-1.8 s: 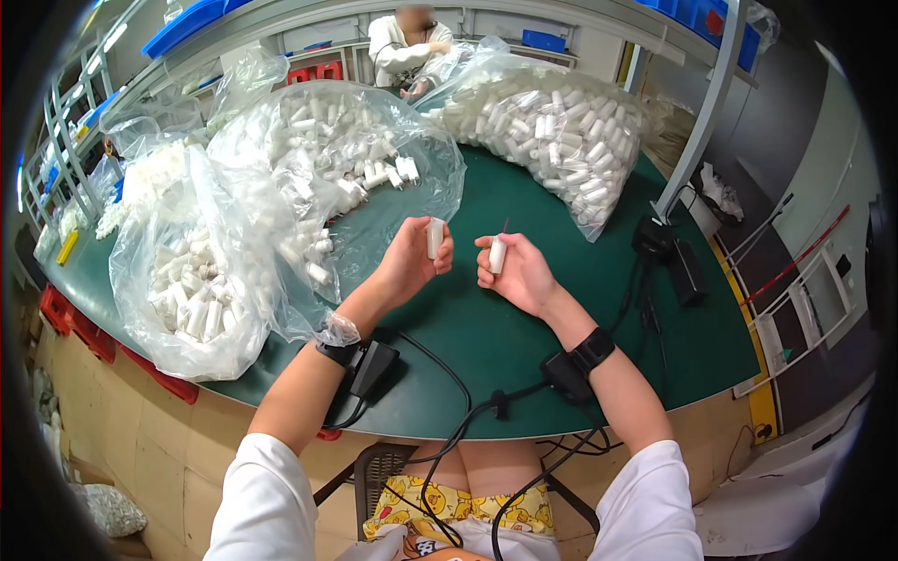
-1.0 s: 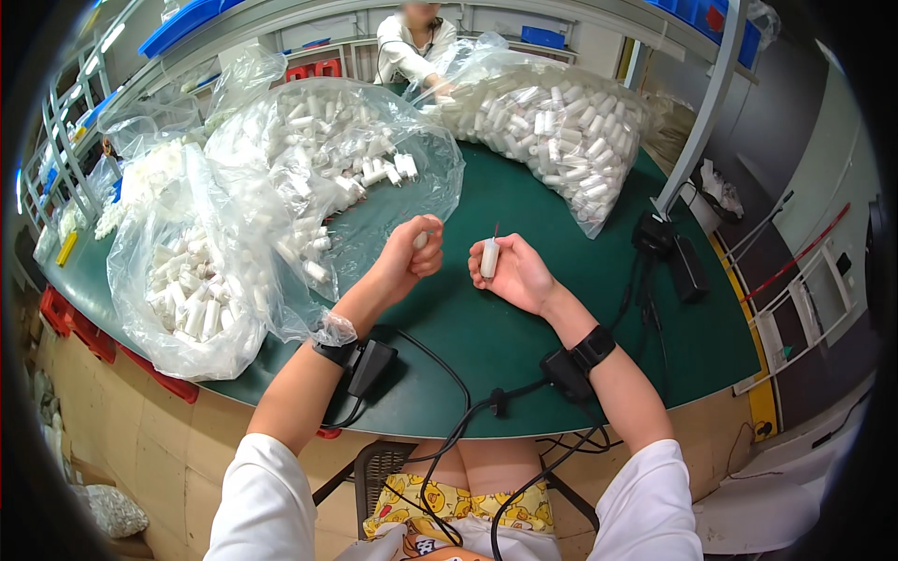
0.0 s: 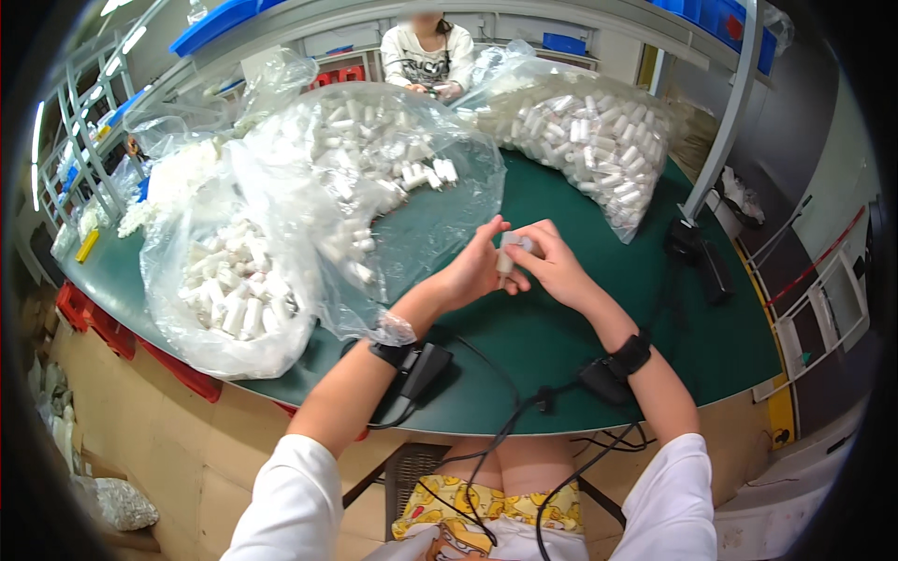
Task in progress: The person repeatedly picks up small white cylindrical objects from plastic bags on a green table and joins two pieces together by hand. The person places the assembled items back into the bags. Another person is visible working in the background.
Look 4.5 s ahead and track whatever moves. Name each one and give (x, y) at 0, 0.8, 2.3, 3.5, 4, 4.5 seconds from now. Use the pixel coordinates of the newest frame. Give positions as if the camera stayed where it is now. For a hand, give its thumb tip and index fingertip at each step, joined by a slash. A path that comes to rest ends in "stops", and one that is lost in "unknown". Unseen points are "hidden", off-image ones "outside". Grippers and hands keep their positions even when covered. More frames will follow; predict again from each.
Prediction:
black chair with armrests: (484, 499) (484, 499) (488, 522) (488, 515) (478, 528) (495, 504)
left hand: (501, 217)/(525, 235) (502, 248)/(501, 251) (339, 516)/(320, 507) (351, 465)/(343, 463) (349, 470)/(348, 461) (356, 448)/(355, 447)
right hand: (516, 246)/(515, 239) (270, 311)/(236, 281) (605, 525)/(620, 517) (617, 491)/(619, 499) (619, 478)/(617, 491) (629, 440)/(632, 446)

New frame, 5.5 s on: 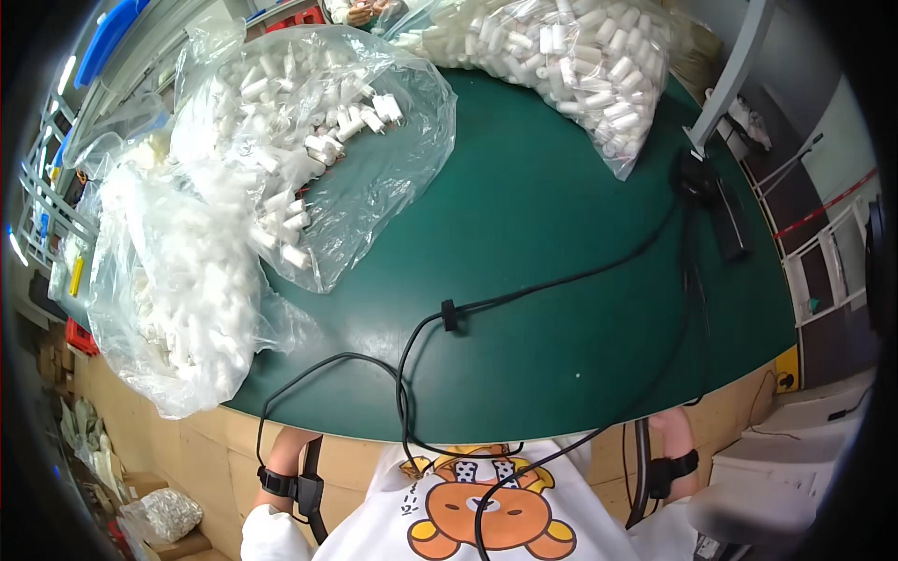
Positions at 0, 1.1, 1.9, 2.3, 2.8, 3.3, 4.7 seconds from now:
white cylinder with wires: hidden hidden hidden hidden hidden (405, 180) (427, 239)
white cylinder with wires: hidden hidden hidden hidden hidden (437, 196) (488, 241)
black chair with armrests: (477, 474) (473, 475) hidden hidden hidden (472, 455) (472, 455)
left hand: (331, 427)/(335, 415) (322, 415)/(321, 415) (417, 197)/(410, 201) (374, 146)/(375, 157) (376, 127)/(378, 145) (406, 179)/(407, 183) (438, 220)/(433, 242)
right hand: (643, 380)/(632, 387) (633, 394)/(629, 408) (396, 139)/(391, 122) (388, 138)/(383, 108) (399, 139)/(412, 123) (426, 203)/(431, 189) (490, 220)/(491, 253)

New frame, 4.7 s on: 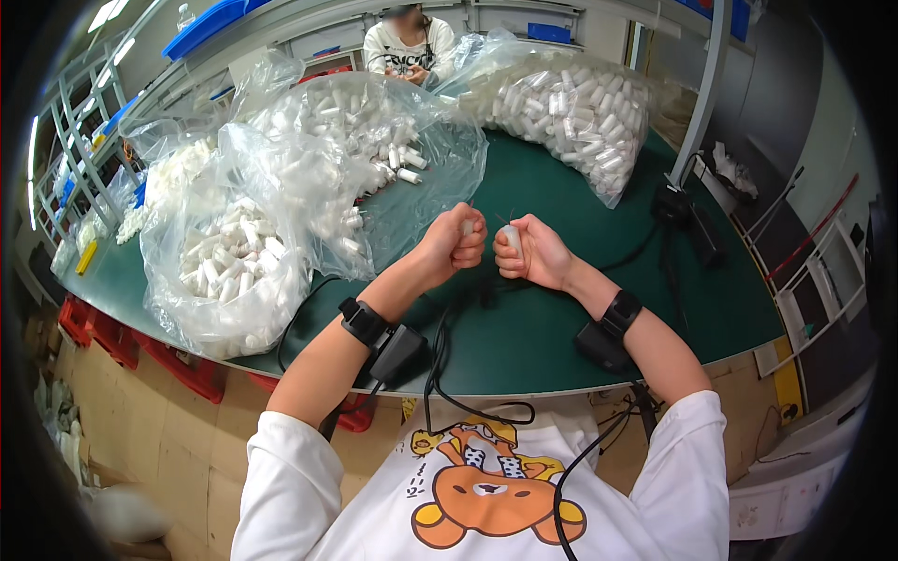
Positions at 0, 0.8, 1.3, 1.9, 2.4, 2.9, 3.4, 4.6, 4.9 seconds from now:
white cylinder with wires: (467, 227) (476, 228) (466, 224) (470, 212) (464, 219) (473, 222) (485, 211) (488, 172) (300, 173)
white cylinder with wires: (511, 237) (521, 224) (521, 233) (513, 231) (513, 234) (514, 233) (514, 228) (519, 192) (329, 164)
left hand: (477, 214)/(472, 230) (469, 204)/(489, 220) (480, 200)/(491, 206) (459, 192)/(490, 200) (459, 198)/(474, 216) (468, 206)/(488, 205) (496, 219)/(498, 204) (488, 243)/(446, 222) (477, 230)/(458, 213)
right hand: (512, 222)/(513, 245) (524, 206)/(513, 224) (512, 212)/(524, 240) (527, 202)/(492, 229) (524, 204)/(494, 232) (524, 204)/(496, 230) (506, 226)/(504, 233) (499, 181)/(503, 195) (306, 186)/(332, 201)

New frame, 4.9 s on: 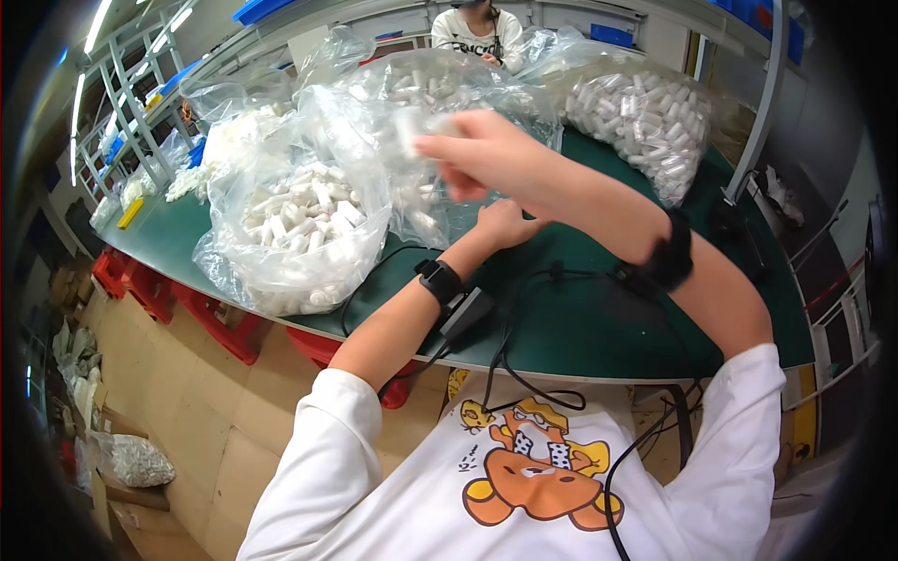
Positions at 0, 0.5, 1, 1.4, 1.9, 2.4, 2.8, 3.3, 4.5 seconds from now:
large clear bag of white cylinders: (432, 119) (432, 119) (432, 119) (437, 112) (440, 114) (478, 128) (495, 145) stops
left hand: (550, 218)/(531, 201) (530, 232)/(519, 206) (541, 233)/(524, 205) (517, 195)/(502, 190) (455, 172)/(434, 169) (472, 169)/(467, 173) (527, 200)/(528, 198) (541, 218)/(544, 221) (542, 202)/(531, 209)
right hand: (415, 146)/(435, 165) (323, 115)/(339, 124) (550, 152)/(580, 131) (537, 131)/(543, 147) (561, 127)/(572, 146) (623, 150)/(638, 173) (649, 229)/(675, 233) (555, 215)/(565, 199) (541, 216)/(549, 210)

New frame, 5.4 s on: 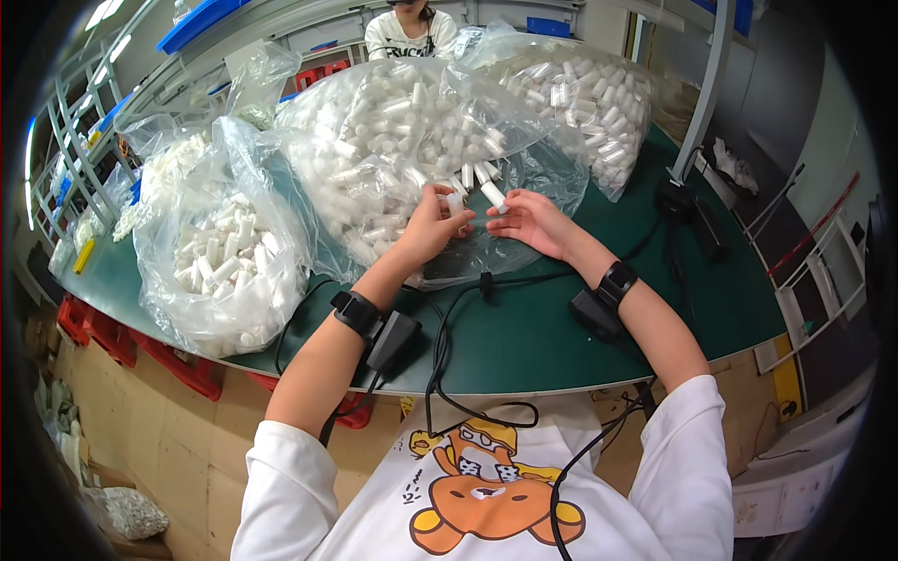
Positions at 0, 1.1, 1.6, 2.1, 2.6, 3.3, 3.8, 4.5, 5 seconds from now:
white cylinder with wires: (455, 205) (464, 204) (460, 201) (456, 198) (460, 194) (458, 192) (449, 194) (464, 181) hidden
white cylinder with wires: (494, 195) (507, 210) (515, 221) (514, 207) (511, 207) (501, 204) (502, 207) (488, 175) hidden
left hand: (468, 212)/(453, 194) (468, 206)/(462, 196) (463, 198)/(474, 200) (447, 173)/(483, 182) (462, 183)/(473, 182) (475, 189)/(458, 184) (469, 193)/(464, 194) (438, 156)/(456, 174) (472, 203)/(467, 199)
right hand: (510, 198)/(508, 201) (506, 201)/(494, 211) (501, 200)/(507, 219) (515, 176)/(496, 204) (522, 177)/(496, 203) (499, 207)/(482, 199) (504, 208)/(481, 201) (458, 179)/(463, 164) (197, 200)/(186, 188)

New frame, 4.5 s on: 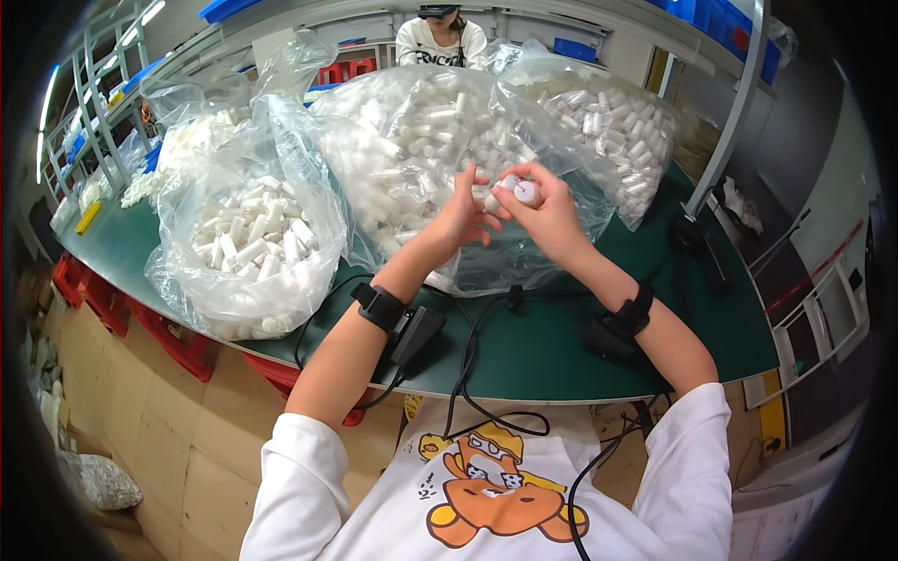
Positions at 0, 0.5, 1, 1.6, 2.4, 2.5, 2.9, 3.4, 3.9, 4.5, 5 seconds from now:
white cylinder with wires: hidden hidden hidden hidden hidden hidden (485, 223) (528, 214) (534, 228) (544, 233) (538, 247)
white cylinder with wires: hidden hidden hidden hidden hidden hidden hidden (503, 200) (498, 233) (526, 247) (513, 252)
left hand: (477, 167)/(489, 186) (502, 216)/(495, 212) (501, 234)/(498, 226) (493, 249)/(489, 246) (490, 246)/(490, 241) (484, 243)/(482, 239) (477, 234)/(475, 230) (483, 221)/(480, 215) (494, 223)/(493, 201) (507, 263)/(522, 234) (510, 260)/(510, 238)
right hand: (498, 192)/(503, 178) (237, 175)/(227, 161) (256, 213)/(265, 193) (482, 210)/(489, 188) (458, 222)/(475, 206) (457, 225)/(473, 211) (467, 217)/(479, 209) (501, 202)/(511, 208) (509, 209)/(508, 214) (521, 215)/(523, 217) (527, 224)/(518, 229)

